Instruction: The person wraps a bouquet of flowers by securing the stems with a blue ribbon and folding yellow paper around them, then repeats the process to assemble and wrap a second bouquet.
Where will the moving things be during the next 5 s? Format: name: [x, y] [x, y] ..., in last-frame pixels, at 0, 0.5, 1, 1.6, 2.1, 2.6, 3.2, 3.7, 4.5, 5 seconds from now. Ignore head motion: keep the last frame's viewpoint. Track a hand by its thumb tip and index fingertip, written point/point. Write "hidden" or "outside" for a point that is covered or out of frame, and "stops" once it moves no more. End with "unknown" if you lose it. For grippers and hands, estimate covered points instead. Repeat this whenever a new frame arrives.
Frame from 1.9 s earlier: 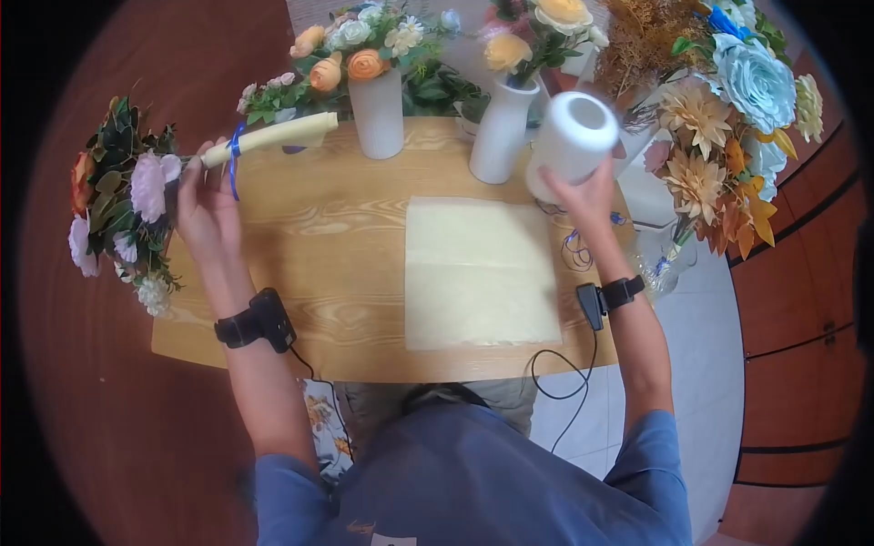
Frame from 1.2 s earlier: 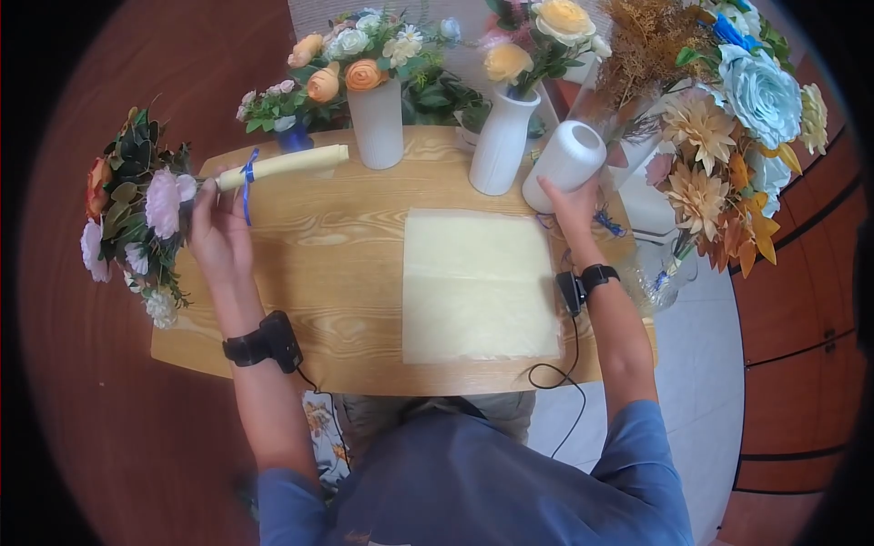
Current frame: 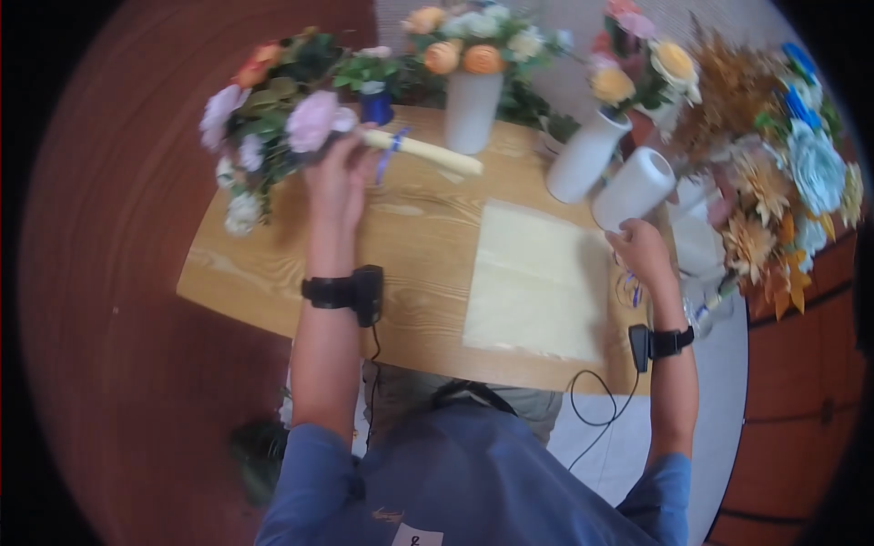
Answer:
mixed flower bouquet: [277, 120] [327, 117] [341, 103] [330, 118] [336, 118] [333, 98] [344, 90] [304, 131] [272, 126] [309, 119]
yellow wrapping paper: [423, 152] [433, 191] [434, 180] [430, 182] [437, 179] [435, 170] [443, 167] [413, 196] [367, 202] [389, 209]
blue ribbon: [392, 147] [420, 190] [426, 177] [424, 179] [422, 181] [419, 176] [401, 218] [426, 207] [474, 189] [631, 253]
left hand: [347, 133]/[356, 125] [390, 164]/[387, 136] [395, 153]/[406, 137] [414, 188]/[412, 183] [398, 189]/[399, 188] [370, 192]/[369, 197] [367, 219]/[362, 221] [408, 156]/[426, 168] [338, 139]/[332, 175] [359, 143]/[354, 180]
right hand: [614, 238]/[629, 229] [428, 220]/[436, 222] [428, 205]/[436, 209] [428, 204]/[433, 194] [435, 202]/[449, 201] [429, 196]/[445, 206] [438, 192]/[453, 204] [403, 210]/[406, 204] [504, 207]/[509, 211] [652, 253]/[655, 261]

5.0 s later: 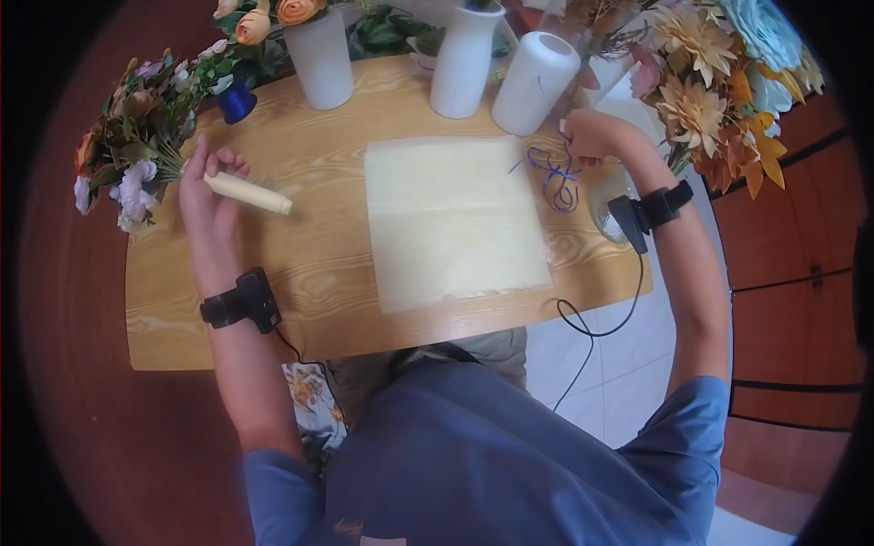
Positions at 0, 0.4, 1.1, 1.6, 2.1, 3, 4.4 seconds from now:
mixed flower bouquet: [143, 139] [137, 147] [128, 161] [143, 171] [143, 172] [141, 185] [150, 173]
yellow wrapping paper: [250, 192] [262, 190] [237, 158] [251, 158] [254, 174] [266, 154] [281, 123]
blue ribbon: [549, 153] [538, 177] hidden hidden hidden hidden hidden
left hand: [200, 138]/[203, 177] [207, 135]/[214, 173] [198, 139]/[223, 130] [209, 160]/[224, 147] [204, 159]/[219, 147] [202, 163]/[215, 152] [211, 159]/[223, 155]
right hand: [575, 148]/[583, 156] [509, 126]/[515, 114] [251, 174]/[272, 183] [259, 176]/[269, 176] [265, 172]/[265, 158] [299, 140]/[309, 164] [305, 123]/[321, 149]

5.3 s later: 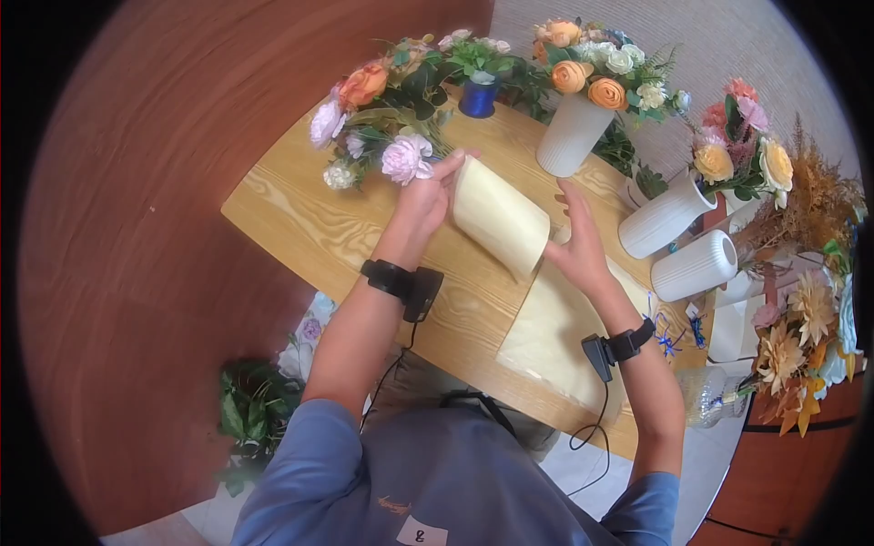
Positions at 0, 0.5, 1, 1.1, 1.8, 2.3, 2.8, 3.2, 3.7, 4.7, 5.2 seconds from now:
mixed flower bouquet: [385, 123] [402, 118] [383, 113] [380, 112] [389, 118] [373, 115] [365, 108] [377, 110] [386, 109] [420, 96] [443, 82]
yellow wrapping paper: [500, 216] [549, 176] [528, 199] [509, 202] [581, 217] [574, 230] [610, 230] [597, 275] [596, 297] [605, 284] [605, 284]
blue ribbon: hidden hidden hidden hidden [469, 176] [453, 168] [441, 158] [444, 160] [445, 162] [497, 190] [502, 191]
left hand: [459, 151]/[474, 154] [463, 160]/[469, 158] [456, 146]/[473, 148] [457, 145]/[474, 147] [452, 153]/[459, 155] [438, 147]/[448, 148] [427, 138]/[434, 139] [431, 144]/[437, 144] [436, 146]/[442, 146] [482, 160]/[495, 164] [491, 165]/[499, 145]
right hand: [536, 233]/[562, 180] [581, 181]/[570, 186] [549, 219]/[547, 229] [541, 237]/[540, 240] [590, 207]/[578, 186] [606, 213]/[597, 205] [660, 235]/[642, 228] [617, 313]/[623, 305] [607, 341]/[610, 336] [505, 203]/[495, 214] [511, 198]/[494, 209]

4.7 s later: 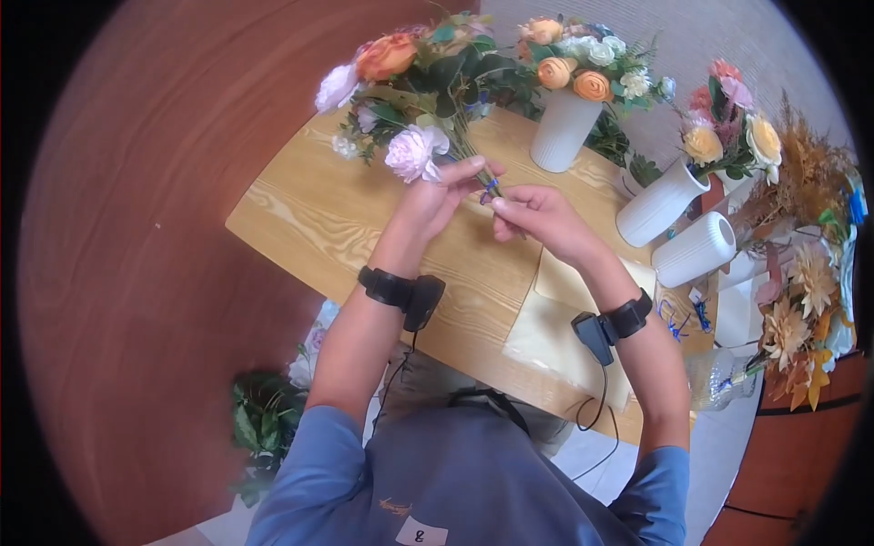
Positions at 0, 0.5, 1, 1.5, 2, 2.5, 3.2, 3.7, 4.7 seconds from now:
mixed flower bouquet: [410, 102] [431, 87] [419, 98] [416, 88] [414, 86] [403, 105] [398, 115] [390, 125] [388, 130]
blue ribbon: [490, 187] [495, 187] [495, 179] [495, 167] [488, 169] [487, 170] [482, 180] [467, 193] [471, 194]
left hand: [474, 159]/[487, 162] [482, 163]/[489, 143] [486, 160]/[491, 151] [481, 163]/[488, 160] [475, 172]/[483, 175] [491, 181]/[499, 178] [461, 160]/[468, 164] [466, 160]/[462, 163] [474, 164]/[471, 167]
right hand: [498, 198]/[490, 210] [504, 194]/[489, 205] [501, 189]/[501, 177] [502, 177]/[512, 192] [497, 172]/[504, 187] [502, 181]/[508, 187] [491, 187]/[504, 195] [486, 198]/[498, 202] [497, 206]/[502, 201]

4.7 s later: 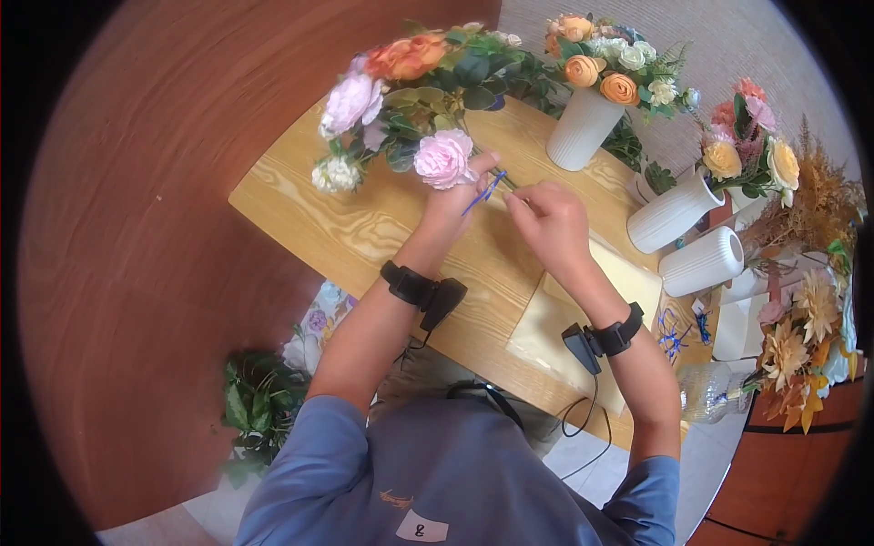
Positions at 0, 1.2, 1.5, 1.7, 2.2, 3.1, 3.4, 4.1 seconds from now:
blue ribbon: [492, 186] [499, 178] [500, 177] [498, 180] [496, 195] [499, 188] [499, 194] [509, 190]
left hand: [496, 155]/[493, 157] [499, 153]/[487, 164] [497, 152]/[490, 155] [499, 153]/[491, 154] [506, 163]/[499, 171] [492, 171]/[490, 174] [495, 172]/[491, 175] [500, 169]/[497, 170]
right hand: [517, 200]/[522, 196] [507, 188]/[504, 198] [508, 199]/[509, 203] [509, 207]/[510, 207] [514, 195]/[512, 184] [507, 202]/[507, 188] [511, 203]/[511, 187] [529, 189]/[531, 186]

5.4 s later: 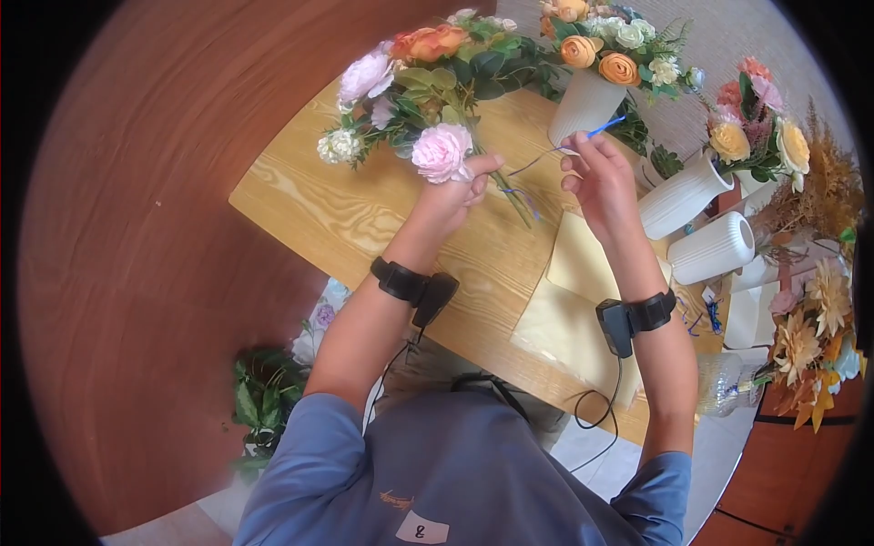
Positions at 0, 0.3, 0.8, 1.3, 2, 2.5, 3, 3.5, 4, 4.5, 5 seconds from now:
mixed flower bouquet: [417, 98] [418, 105] [457, 97] [458, 97] [411, 86] [401, 63] [420, 43] [431, 23] [418, 11] [405, 36] [429, 48]
blue ribbon: [546, 157] [628, 146] [701, 289] [681, 325] hidden hidden hidden hidden hidden hidden hidden
pink flower sprig: hidden hidden hidden hidden hidden [373, 70] [281, 60] [291, 96] [276, 133] stops
orange flower sprig: hidden hidden hidden hidden hidden hidden [428, 32] [456, 7] outside [425, 19] [317, 31]
left hand: [499, 159]/[495, 157] [491, 164]/[484, 165] [511, 161]/[506, 158] [524, 162]/[515, 159] [481, 152]/[474, 162] [443, 140]/[448, 150] [372, 118]/[372, 121] [296, 128]/[298, 130] [400, 102]/[406, 111] [450, 111]/[451, 119] [357, 109]/[360, 113]
right hand: [583, 136]/[571, 139] [638, 137]/[622, 140] [699, 285]/[703, 292] [680, 285]/[693, 286] [475, 183]/[486, 189] [456, 147]/[463, 170] [453, 126]/[457, 147] [466, 117]/[465, 141] [457, 106]/[452, 124] [457, 119]/[459, 134] [457, 113]/[464, 129]

